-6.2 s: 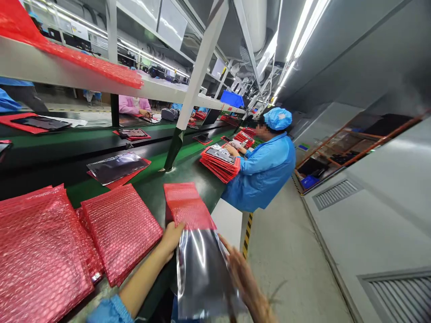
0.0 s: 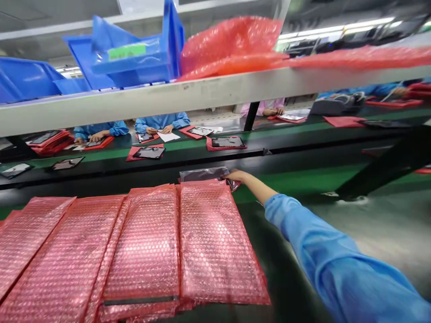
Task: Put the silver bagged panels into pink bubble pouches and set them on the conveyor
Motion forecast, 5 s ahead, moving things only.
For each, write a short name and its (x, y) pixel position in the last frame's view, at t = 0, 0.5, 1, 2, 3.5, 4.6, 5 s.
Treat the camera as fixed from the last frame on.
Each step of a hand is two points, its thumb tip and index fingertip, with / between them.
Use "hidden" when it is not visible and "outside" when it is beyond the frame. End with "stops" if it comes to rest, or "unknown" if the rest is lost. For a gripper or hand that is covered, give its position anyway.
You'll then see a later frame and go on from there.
silver bagged panel: hidden (252, 186) (274, 228) (303, 228) hidden outside outside
pink bubble pouch: hidden (254, 203) (265, 243) (277, 243) (316, 255) (302, 242) (297, 239)

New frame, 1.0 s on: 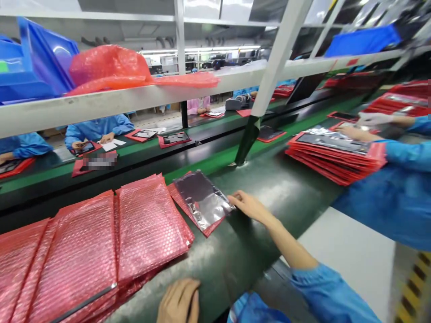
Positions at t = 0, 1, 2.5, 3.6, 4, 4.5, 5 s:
silver bagged panel: (203, 198) (217, 193) hidden (305, 237) (296, 252) (294, 273) (273, 251)
pink bubble pouch: (192, 211) (199, 207) (215, 205) (214, 201) (211, 200) (212, 197) (207, 196)
right hand: (229, 197)/(234, 202) (239, 190)/(239, 190) unknown

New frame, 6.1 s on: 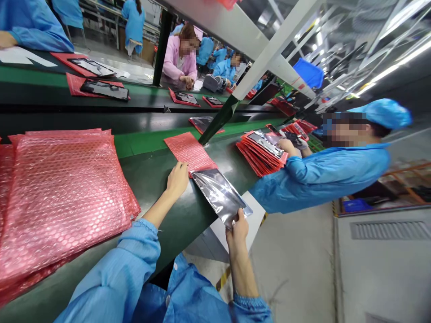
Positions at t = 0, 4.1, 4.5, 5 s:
silver bagged panel: (220, 196) (191, 315) (187, 316) outside
pink bubble pouch: (190, 153) (174, 238) (169, 224) (168, 221)
left hand: (187, 171)/(188, 169) (157, 290)/(144, 283) (156, 284)/(151, 277) (146, 291)/(138, 298)
right hand: (238, 208)/(237, 211) (197, 260)/(197, 240) (204, 240)/(199, 242) (203, 261)/(200, 263)

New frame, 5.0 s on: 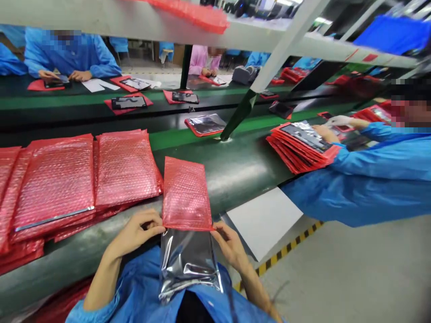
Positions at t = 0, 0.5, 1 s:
pink bubble pouch: (186, 194) (193, 214) (209, 245)
left hand: (167, 227)/(163, 232) (173, 249)/(167, 255) (178, 277)/(165, 282)
right hand: (213, 229)/(211, 231) (223, 252)/(221, 258) (259, 281)/(258, 288)

